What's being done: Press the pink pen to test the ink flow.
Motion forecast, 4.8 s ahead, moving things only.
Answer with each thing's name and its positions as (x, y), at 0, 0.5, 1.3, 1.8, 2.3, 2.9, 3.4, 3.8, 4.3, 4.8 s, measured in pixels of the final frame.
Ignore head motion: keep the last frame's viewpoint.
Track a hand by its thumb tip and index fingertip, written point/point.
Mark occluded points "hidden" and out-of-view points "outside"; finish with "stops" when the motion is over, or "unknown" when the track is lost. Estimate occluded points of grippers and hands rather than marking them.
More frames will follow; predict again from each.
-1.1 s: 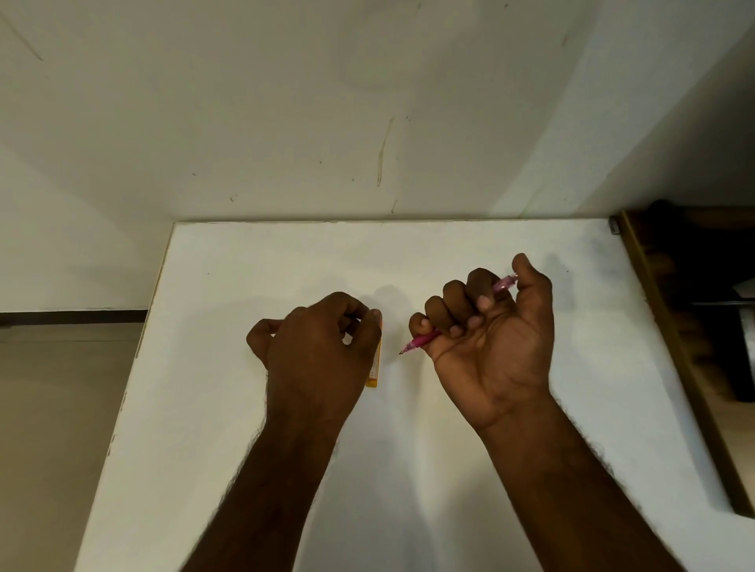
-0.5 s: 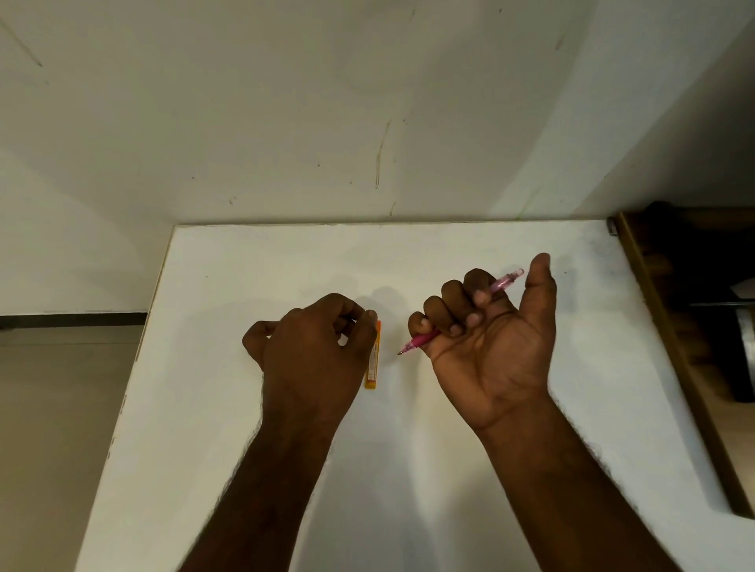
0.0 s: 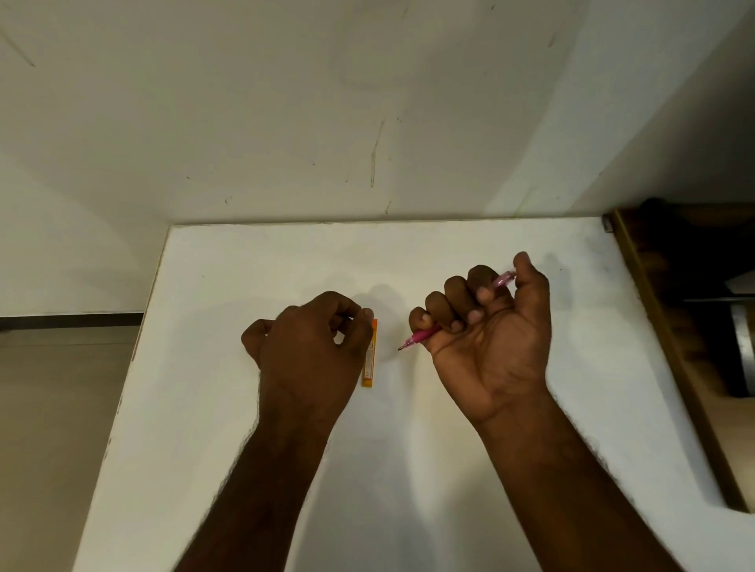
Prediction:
pink mechanical pen: (459, 310) (461, 312) (461, 311) (461, 311) (477, 308) (479, 308) (474, 306) (469, 298) (458, 302) (415, 353)
left hand: (365, 299)/(356, 319) (369, 304)/(363, 314) (353, 286)/(352, 278) (351, 283)/(349, 273) (389, 322)/(367, 276) (398, 334)/(374, 282) (400, 331)/(382, 289) (376, 337)/(381, 316) (382, 344)/(371, 317) (384, 343)/(369, 315)
right hand: (512, 255)/(481, 303) (520, 256)/(481, 304) (513, 256)/(482, 302) (522, 257)/(488, 302) (540, 263)/(510, 293) (540, 267)/(514, 298) (532, 264)/(504, 298) (530, 260)/(485, 270) (475, 263)/(461, 270) (392, 313)/(414, 312)

